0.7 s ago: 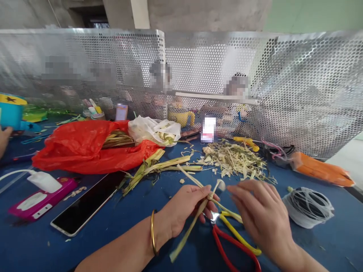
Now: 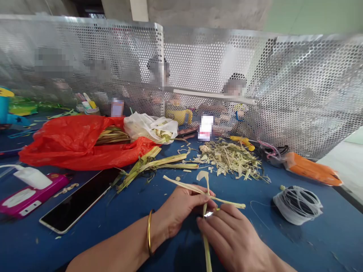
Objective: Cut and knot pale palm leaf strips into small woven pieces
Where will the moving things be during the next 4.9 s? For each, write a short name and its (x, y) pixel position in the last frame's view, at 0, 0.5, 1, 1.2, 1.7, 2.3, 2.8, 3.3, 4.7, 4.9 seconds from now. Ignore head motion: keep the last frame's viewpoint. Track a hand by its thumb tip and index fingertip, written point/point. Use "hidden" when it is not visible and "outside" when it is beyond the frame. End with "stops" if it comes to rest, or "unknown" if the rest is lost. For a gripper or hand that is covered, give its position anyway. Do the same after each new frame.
knotted pale palm leaf strips: (208, 196) (202, 195) (206, 198) (212, 210) (215, 216) (210, 210) (208, 203) (205, 201) (200, 190) (202, 193)
left hand: (216, 197)/(215, 196) (213, 193)/(209, 198) (213, 188)/(216, 206) (230, 216)/(222, 228) (225, 224)/(223, 234) (218, 205)/(218, 215) (218, 206)/(218, 207) (215, 204)/(214, 202) (209, 187)/(207, 195) (205, 179)/(210, 194)
right hand: (210, 235)/(199, 223) (213, 207)/(217, 222) (224, 196)/(219, 195) (215, 201)/(210, 198) (215, 197)/(218, 208) (222, 198)/(223, 208) (205, 232)/(204, 233) (205, 239)/(207, 245) (215, 206)/(222, 222) (220, 202)/(228, 216)

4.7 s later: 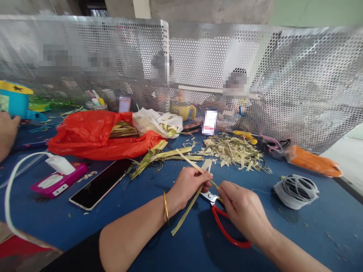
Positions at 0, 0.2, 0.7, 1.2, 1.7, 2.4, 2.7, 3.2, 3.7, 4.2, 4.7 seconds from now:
knotted pale palm leaf strips: (206, 176) (208, 178) (207, 177) (218, 178) (212, 180) (217, 200) (215, 199) (214, 186) (212, 181) (214, 185) (217, 184)
left hand: (214, 173)/(212, 180) (211, 166)/(215, 179) (212, 174)/(214, 179) (212, 172)/(218, 173) (215, 179)/(217, 180) (227, 201)/(225, 211) (225, 196)/(222, 205) (214, 186)/(221, 183) (217, 183)/(218, 176) (225, 190)/(223, 183) (223, 185)/(223, 183)
right hand: (220, 189)/(226, 202) (224, 185)/(231, 198) (221, 186)/(225, 197) (230, 178)/(226, 182) (238, 170)/(238, 160) (230, 177)/(234, 186) (239, 175)/(238, 180) (225, 196)/(217, 196) (216, 204)/(210, 199) (211, 206)/(207, 210) (221, 180)/(223, 188)

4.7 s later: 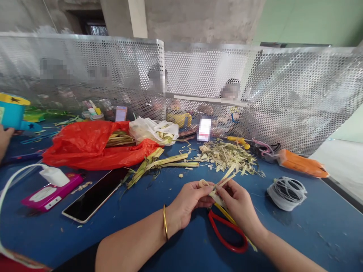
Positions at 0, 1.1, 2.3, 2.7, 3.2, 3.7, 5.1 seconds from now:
knotted pale palm leaf strips: (212, 189) (203, 186) (210, 189) (212, 191) (205, 186) (203, 184) (220, 203)
left hand: (217, 189)/(217, 187) (211, 189)/(208, 183) (221, 191)/(218, 193) (224, 198)/(219, 200) (215, 184)/(212, 189) (208, 181)/(205, 184) (219, 207)/(220, 215)
right hand: (215, 185)/(218, 193) (214, 200)/(211, 199) (220, 187)/(218, 192) (218, 188)/(221, 195) (217, 198)/(213, 198) (220, 178)/(217, 183) (221, 180)/(227, 193)

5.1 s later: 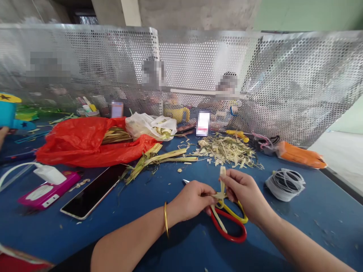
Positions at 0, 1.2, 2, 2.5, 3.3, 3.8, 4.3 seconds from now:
knotted pale palm leaf strips: (219, 196) (210, 190) (204, 188) (204, 188) (201, 185) (204, 186) (205, 183)
left hand: (217, 200)/(219, 207) (225, 193)/(215, 200) (216, 183)/(211, 190) (212, 184)/(211, 188) (209, 180)/(210, 183) (213, 182)/(207, 186) (210, 176)/(210, 185)
right hand: (220, 173)/(225, 186) (217, 178)/(216, 176) (202, 225)/(200, 224) (196, 241)/(198, 239) (201, 220)/(198, 213) (217, 190)/(220, 199) (224, 184)/(227, 191)

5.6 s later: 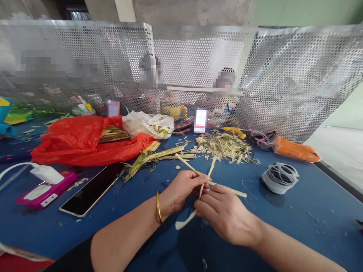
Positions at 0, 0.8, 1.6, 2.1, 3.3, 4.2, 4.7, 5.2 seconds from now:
knotted pale palm leaf strips: (204, 181) (207, 190) (212, 195) (211, 195) (202, 176) (204, 180) (201, 176) (204, 183)
left hand: (212, 177)/(210, 181) (214, 185)/(208, 192) (220, 193)/(211, 203) (220, 198)/(215, 208) (207, 173)/(204, 179) (214, 178)/(211, 181) (208, 171)/(207, 177) (210, 179)/(209, 185)
right hand: (202, 210)/(199, 211) (217, 181)/(219, 190) (208, 179)/(215, 188) (210, 176)/(215, 185) (211, 186)/(215, 198) (203, 202)/(203, 204) (209, 188)/(218, 199) (220, 174)/(220, 179)

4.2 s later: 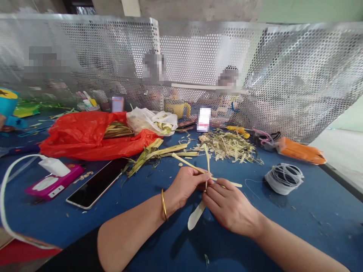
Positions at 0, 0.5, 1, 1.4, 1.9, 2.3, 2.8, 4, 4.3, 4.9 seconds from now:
knotted pale palm leaf strips: (207, 178) (204, 174) (207, 181) (205, 174) (210, 172) (214, 170) (217, 169) (209, 174) (206, 172) (203, 170)
left hand: (217, 177)/(214, 180) (211, 169)/(210, 176) (213, 177)/(212, 184) (209, 170)/(210, 175) (215, 172)/(214, 171) (214, 172)/(214, 170) (206, 161)/(205, 167) (213, 170)/(215, 172) (209, 167)/(209, 170) (206, 165)/(208, 170)
right hand: (206, 200)/(206, 202) (212, 187)/(221, 197) (223, 173)/(224, 177) (247, 181)/(263, 177) (220, 174)/(216, 171) (224, 170)/(219, 173) (227, 171)/(220, 173) (218, 175)/(219, 184) (215, 179)/(215, 187) (216, 175)/(219, 186)

